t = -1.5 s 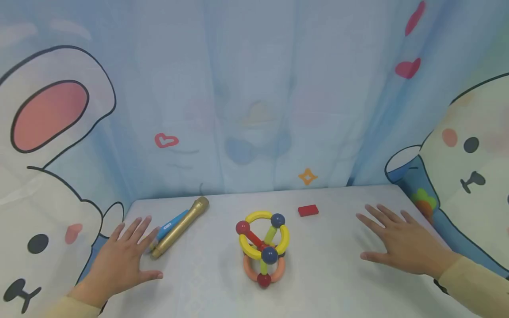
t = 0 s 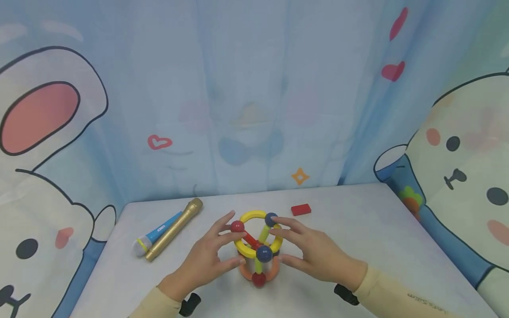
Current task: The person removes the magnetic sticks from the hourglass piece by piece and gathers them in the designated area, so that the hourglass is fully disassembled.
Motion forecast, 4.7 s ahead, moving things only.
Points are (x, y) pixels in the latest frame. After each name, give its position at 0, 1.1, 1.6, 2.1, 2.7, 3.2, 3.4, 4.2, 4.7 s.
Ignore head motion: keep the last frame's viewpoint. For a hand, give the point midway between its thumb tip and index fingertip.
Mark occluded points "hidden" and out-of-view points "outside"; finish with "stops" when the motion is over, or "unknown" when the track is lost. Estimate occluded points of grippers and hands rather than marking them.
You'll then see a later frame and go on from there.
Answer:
left hand: (260, 244) (264, 244) (269, 250) (275, 251) stops
right hand: (286, 242) (287, 241) (280, 247) stops

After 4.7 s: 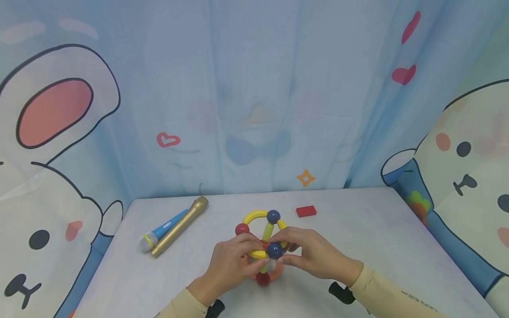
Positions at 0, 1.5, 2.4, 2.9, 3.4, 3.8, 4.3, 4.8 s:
yellow curved magnetic stick: (255, 254) (254, 253) (252, 256) (234, 265) (204, 276) (199, 281) (197, 285) (189, 286)
left hand: (281, 251) (271, 250) (270, 252) (257, 262) (225, 274) (219, 280) (217, 284) (213, 286)

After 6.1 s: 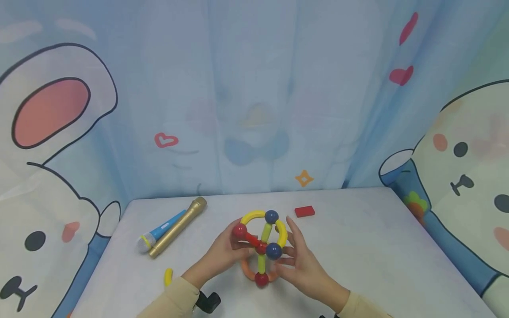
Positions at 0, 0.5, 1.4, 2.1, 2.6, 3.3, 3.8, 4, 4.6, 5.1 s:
red magnetic ball: (239, 231) (237, 235) (239, 243) (238, 245) (253, 253) (262, 257) stops
yellow curved magnetic stick: (251, 215) (247, 216) (240, 222) (236, 224) (237, 240) (242, 249) stops
left hand: (265, 232) (265, 237) (266, 243) (268, 248) (267, 253) (255, 237) (265, 250) stops
right hand: (290, 237) (287, 236) (284, 238) (281, 245) (285, 239) (291, 244) (268, 257) stops

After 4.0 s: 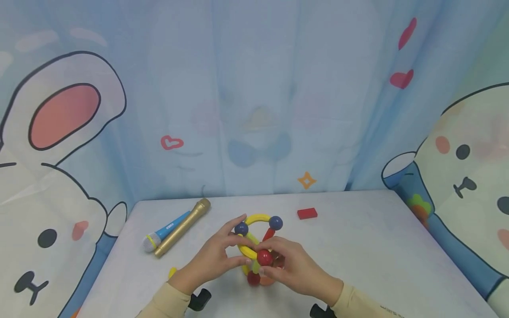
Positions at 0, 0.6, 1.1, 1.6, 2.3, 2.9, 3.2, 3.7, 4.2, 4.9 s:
red magnetic ball: (264, 257) (264, 257) (264, 256) (265, 257) (267, 256) (268, 254) (273, 248) (305, 241) (314, 235) (313, 237)
right hand: (270, 257) (271, 256) (271, 257) (271, 257) (273, 253) (274, 251) (279, 247) (312, 240) (323, 233) (325, 233)

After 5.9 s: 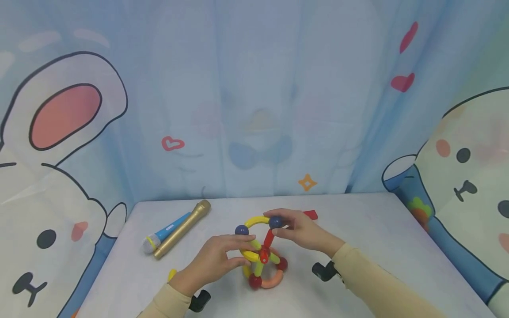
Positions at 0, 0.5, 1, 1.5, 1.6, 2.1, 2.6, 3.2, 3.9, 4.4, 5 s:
yellow curved magnetic stick: (248, 254) (247, 256) (247, 259) (221, 271) (209, 274) (188, 282) (184, 288) hidden hidden hidden hidden
left hand: (267, 254) (266, 256) (265, 260) (240, 270) (228, 272) (207, 281) (204, 287) (261, 229) (266, 232) (262, 235) (257, 236)
right hand: (282, 222) (282, 221) (281, 222) (282, 222) (282, 222) (282, 222) (282, 222) (282, 222) (288, 247) (280, 251) (274, 246)

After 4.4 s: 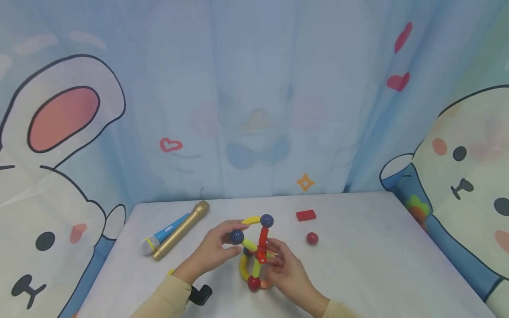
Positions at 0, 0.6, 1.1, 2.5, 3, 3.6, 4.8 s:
left hand: (260, 235) (255, 236) (254, 234) (266, 244) (267, 244) (269, 244) (269, 248)
right hand: (278, 250) (272, 246) (273, 246) (305, 235) (267, 259) (267, 260) (271, 254)

